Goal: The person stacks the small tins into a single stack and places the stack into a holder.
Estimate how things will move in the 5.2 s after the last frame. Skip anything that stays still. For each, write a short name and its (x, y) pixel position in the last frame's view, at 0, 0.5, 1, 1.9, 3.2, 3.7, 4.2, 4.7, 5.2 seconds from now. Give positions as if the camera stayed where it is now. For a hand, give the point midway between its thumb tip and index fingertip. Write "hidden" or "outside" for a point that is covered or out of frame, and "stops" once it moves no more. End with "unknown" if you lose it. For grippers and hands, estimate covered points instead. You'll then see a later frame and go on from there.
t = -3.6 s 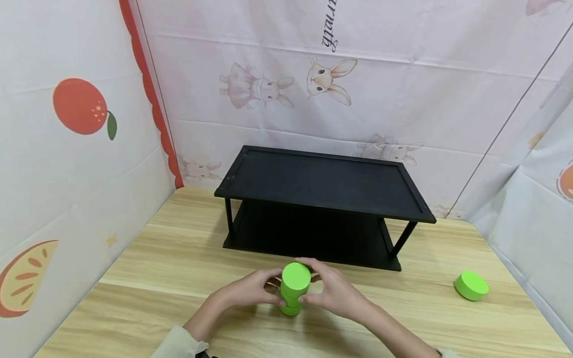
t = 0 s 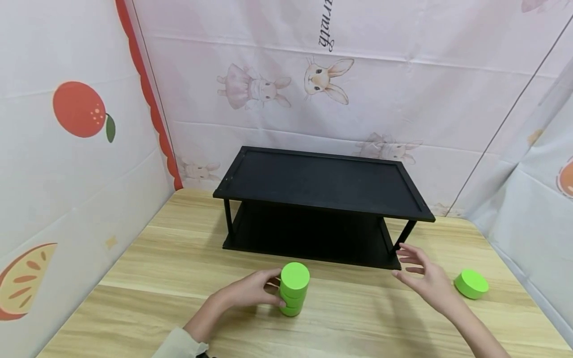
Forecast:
round green tin: (472, 284) (472, 284) (472, 284) (472, 284) (470, 284) (470, 285) (472, 283) (471, 277) (467, 274)
right hand: (392, 257) (417, 248) (447, 246) (470, 267) (471, 279) (471, 279) (473, 277) (472, 271) (469, 270)

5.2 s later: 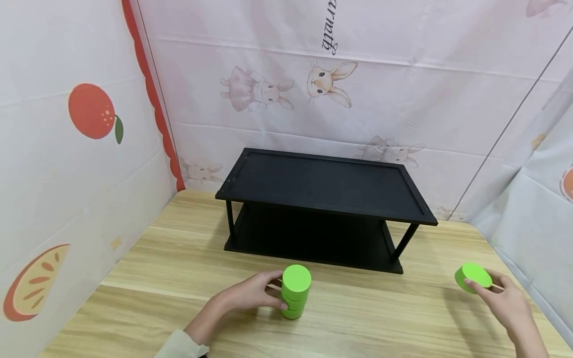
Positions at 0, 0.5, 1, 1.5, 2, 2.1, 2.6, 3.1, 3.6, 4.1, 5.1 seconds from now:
round green tin: (473, 277) (465, 276) (458, 275) (451, 274) (445, 273) (444, 273) (437, 272) (429, 271) (420, 270) (412, 267) (399, 269)
right hand: (473, 273) (464, 273) (455, 272) (448, 271) (442, 270) (441, 270) (434, 270) (425, 269) (416, 267) (407, 263) (394, 265)

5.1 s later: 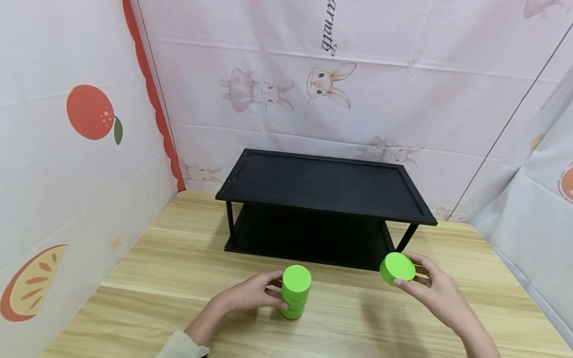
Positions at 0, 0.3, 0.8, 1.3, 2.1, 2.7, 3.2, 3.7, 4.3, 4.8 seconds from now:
round green tin: (397, 268) (393, 268) (387, 267) (378, 266) (366, 269) (353, 270) (348, 268) (342, 268) (335, 267) (327, 268)
right hand: (393, 265) (388, 264) (383, 264) (372, 263) (361, 268) (347, 269) (341, 267) unknown

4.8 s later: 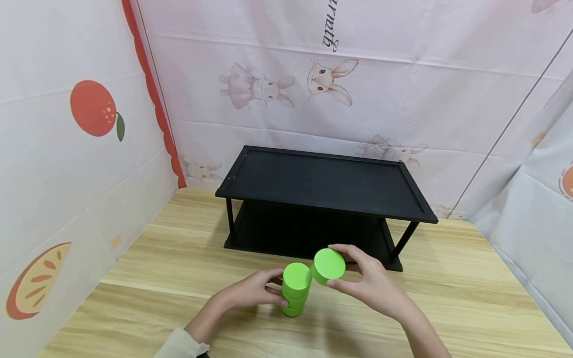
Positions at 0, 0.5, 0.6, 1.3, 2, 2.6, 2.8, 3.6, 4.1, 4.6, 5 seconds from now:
round green tin: (328, 266) (322, 267) (321, 267) (311, 268) (304, 270) (300, 269) stops
right hand: (324, 264) (317, 264) (316, 264) (306, 266) (298, 269) (295, 267) (294, 266) (295, 267) (294, 269) (291, 271) (290, 278)

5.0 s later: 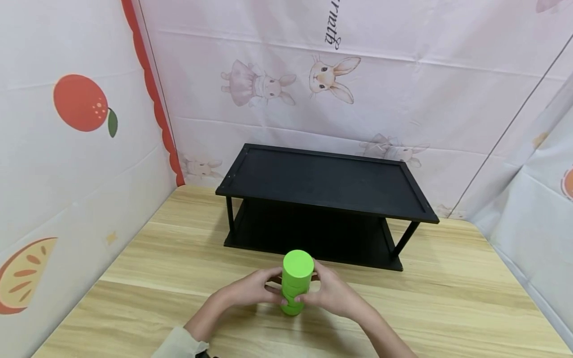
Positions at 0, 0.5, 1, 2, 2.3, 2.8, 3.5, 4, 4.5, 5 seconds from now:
right hand: (290, 277) (292, 278) (292, 283) (290, 292) (291, 296) (291, 297) (290, 299) (290, 300) (295, 299) (295, 293)

